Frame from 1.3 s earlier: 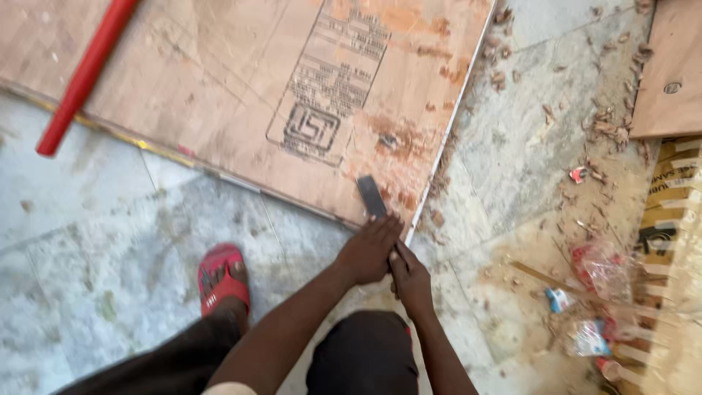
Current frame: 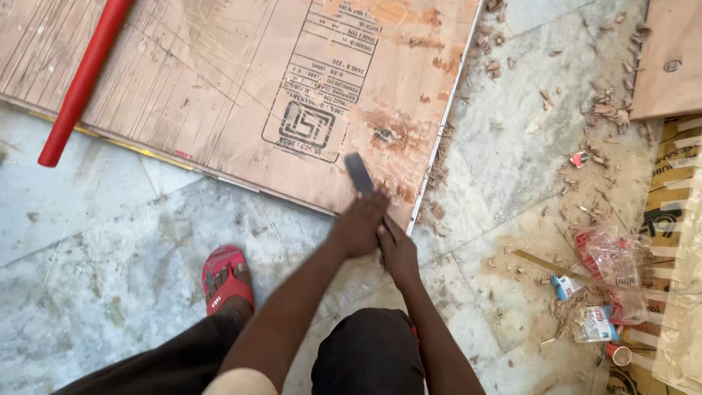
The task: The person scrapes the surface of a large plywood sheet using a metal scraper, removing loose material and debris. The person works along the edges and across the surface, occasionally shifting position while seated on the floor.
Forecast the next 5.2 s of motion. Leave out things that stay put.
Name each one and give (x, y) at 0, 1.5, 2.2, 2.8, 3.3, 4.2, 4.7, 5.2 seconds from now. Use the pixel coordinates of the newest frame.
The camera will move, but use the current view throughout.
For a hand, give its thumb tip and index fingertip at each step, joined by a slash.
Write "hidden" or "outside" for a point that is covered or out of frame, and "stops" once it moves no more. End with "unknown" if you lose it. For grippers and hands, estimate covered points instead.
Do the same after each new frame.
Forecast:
flat metal scraper (chisel): (364, 187) (329, 189) (321, 187) (321, 200) (317, 177) (318, 184) (313, 165) (309, 148)
left hand: (381, 241)/(388, 209) (356, 228)/(352, 191) (348, 242)/(347, 204) (341, 225)/(345, 194) (341, 224)/(342, 191) (340, 225)/(339, 185) (341, 218)/(338, 187) (331, 196)/(327, 169)
right hand: (383, 238)/(385, 224) (352, 222)/(355, 208) (347, 234)/(347, 217) (335, 220)/(338, 200) (336, 221)/(337, 205) (331, 214)/(335, 202) (346, 217)/(347, 229) (347, 208)/(345, 225)

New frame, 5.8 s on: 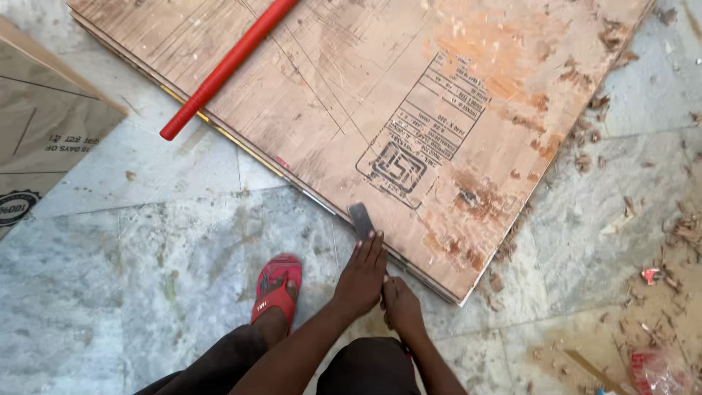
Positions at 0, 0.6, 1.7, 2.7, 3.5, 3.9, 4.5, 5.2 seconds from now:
flat metal scraper (chisel): (364, 230) (365, 238) (362, 207) (318, 226) (316, 169) (326, 178) (341, 173) (354, 159)
left hand: (387, 265)/(383, 235) (385, 269)/(380, 250) (371, 242)/(380, 226) (285, 260)/(298, 270) (274, 206)/(281, 220) (283, 210)/(290, 224) (305, 200)/(308, 219) (316, 209)/(319, 227)
right hand: (387, 264)/(385, 283) (385, 273)/(383, 295) (384, 251)/(384, 272) (303, 238)/(305, 253) (303, 190)/(298, 205) (318, 198)/(309, 221) (330, 192)/(336, 205) (339, 178)/(341, 197)

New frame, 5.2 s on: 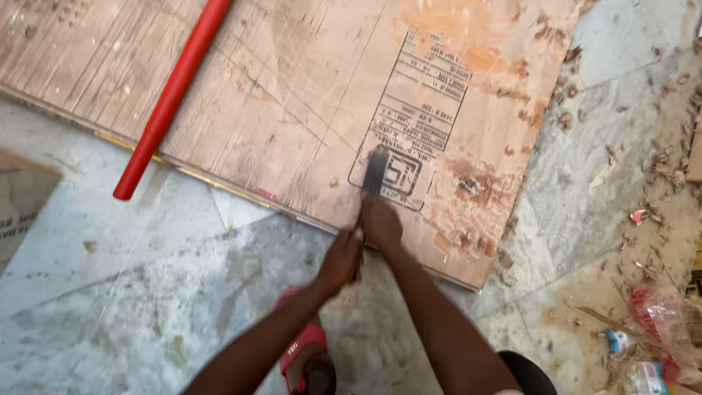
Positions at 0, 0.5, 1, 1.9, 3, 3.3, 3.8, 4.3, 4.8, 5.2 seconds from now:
flat metal scraper (chisel): (371, 189) (363, 212) (364, 219) (413, 198) (398, 196) (399, 190) (409, 197) (403, 173) (396, 168) (400, 200)
left hand: (353, 255)/(356, 269) (347, 263)/(353, 269) (358, 246)/(363, 253) (421, 253)/(434, 230) (413, 254)/(421, 234) (414, 248)/(419, 228) (425, 229)/(431, 218) (419, 203)/(419, 194) (422, 209)/(421, 200) (424, 250)/(427, 234)
right hand: (359, 210)/(362, 225) (356, 222)/(362, 240) (360, 212)/(366, 231) (422, 255)/(419, 237) (421, 251)/(412, 244) (424, 241)/(415, 232) (422, 229)/(421, 216) (424, 212)/(420, 198) (421, 223)/(413, 215) (426, 256)/(424, 241)

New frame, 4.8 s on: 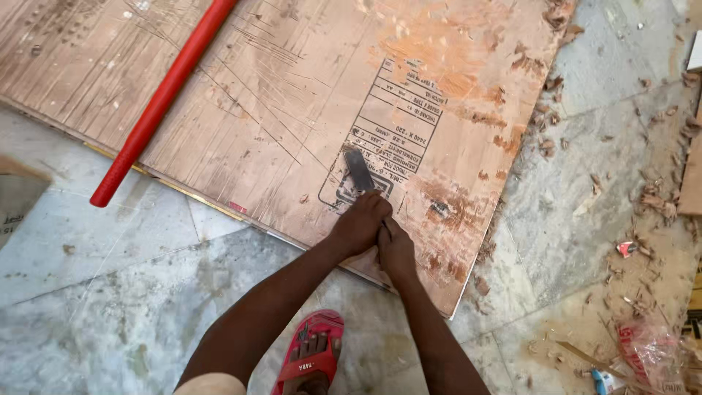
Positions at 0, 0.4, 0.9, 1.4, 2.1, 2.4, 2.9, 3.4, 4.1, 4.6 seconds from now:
flat metal scraper (chisel): (364, 184) (365, 216) (356, 194) (357, 207) (379, 259) (372, 208) (380, 249) (377, 237) (365, 265) (401, 293)
left hand: (385, 226)/(385, 217) (385, 268)/(390, 252) (373, 242)/(375, 231) (374, 245)/(377, 234) (384, 321)/(403, 296) (378, 268)/(395, 235) (385, 311)/(403, 284) (388, 316)/(401, 291) (380, 342)/(394, 318) (393, 357)/(413, 335)
right hand: (386, 240)/(382, 232) (386, 275)/(388, 259) (374, 247)/(372, 240) (375, 253)/(374, 245) (387, 322)/(396, 303) (385, 244)/(386, 239) (391, 306)/(399, 291) (391, 304)/(388, 305) (376, 321)/(380, 306) (402, 346)/(403, 342)

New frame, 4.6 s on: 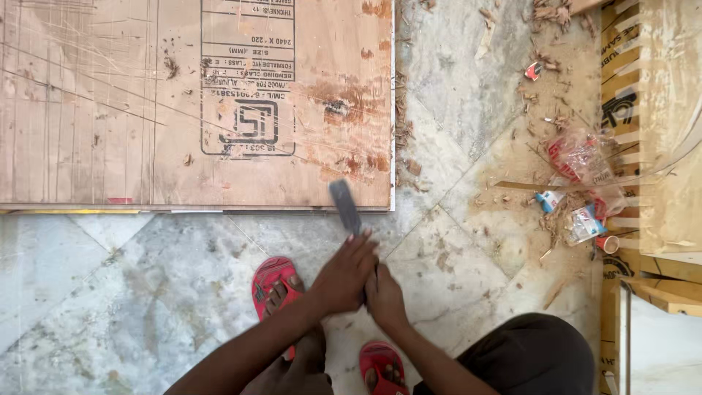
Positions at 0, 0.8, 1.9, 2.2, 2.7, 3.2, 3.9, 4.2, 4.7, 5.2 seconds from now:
flat metal scraper (chisel): (351, 222) (335, 161) (308, 151) (282, 138) (312, 184) (299, 176) (314, 206) (278, 126) (306, 166) (333, 211)
left hand: (364, 280)/(374, 254) (354, 218)/(358, 189) (337, 199)/(325, 167) (307, 184)/(295, 151) (338, 233)/(328, 201) (326, 223)/(313, 190) (335, 268)/(325, 224) (313, 206)/(297, 152) (330, 230)/(316, 177) (350, 263)/(344, 220)
right hand: (369, 268)/(372, 264) (362, 208)/(363, 199) (338, 196)/(338, 177) (311, 177)/(311, 159) (346, 225)/(345, 210) (328, 212)/(325, 193) (339, 251)/(340, 231) (309, 183)/(310, 164) (328, 207)/(330, 189) (359, 245)/(357, 225)

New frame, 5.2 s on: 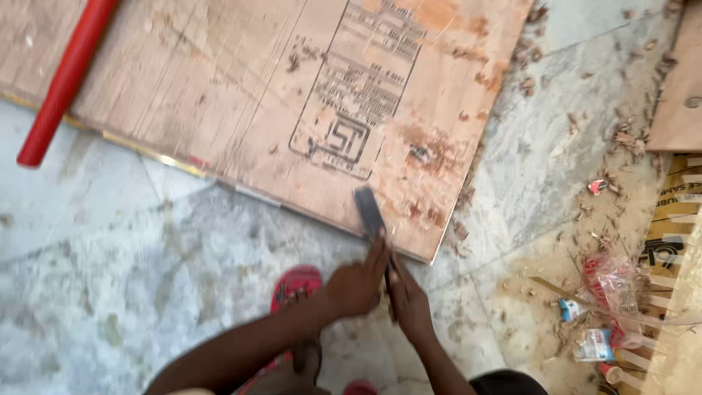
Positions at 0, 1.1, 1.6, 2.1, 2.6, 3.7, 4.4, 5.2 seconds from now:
flat metal scraper (chisel): (375, 226) (368, 214) (368, 210) (364, 237) (365, 247) (367, 249) (329, 220) (314, 195)
left hand: (373, 280)/(383, 238) (381, 250)/(378, 222) (379, 260)/(378, 228) (367, 271)/(371, 234) (367, 286)/(375, 250) (367, 307)/(380, 270) (343, 270)/(343, 226) (326, 251)/(326, 211)
right hand: (392, 267)/(392, 247) (390, 258)/(387, 238) (389, 267)/(389, 248) (383, 260)/(383, 236) (384, 267)/(386, 249) (401, 295)/(397, 275) (352, 258)/(352, 239) (330, 255)/(334, 228)

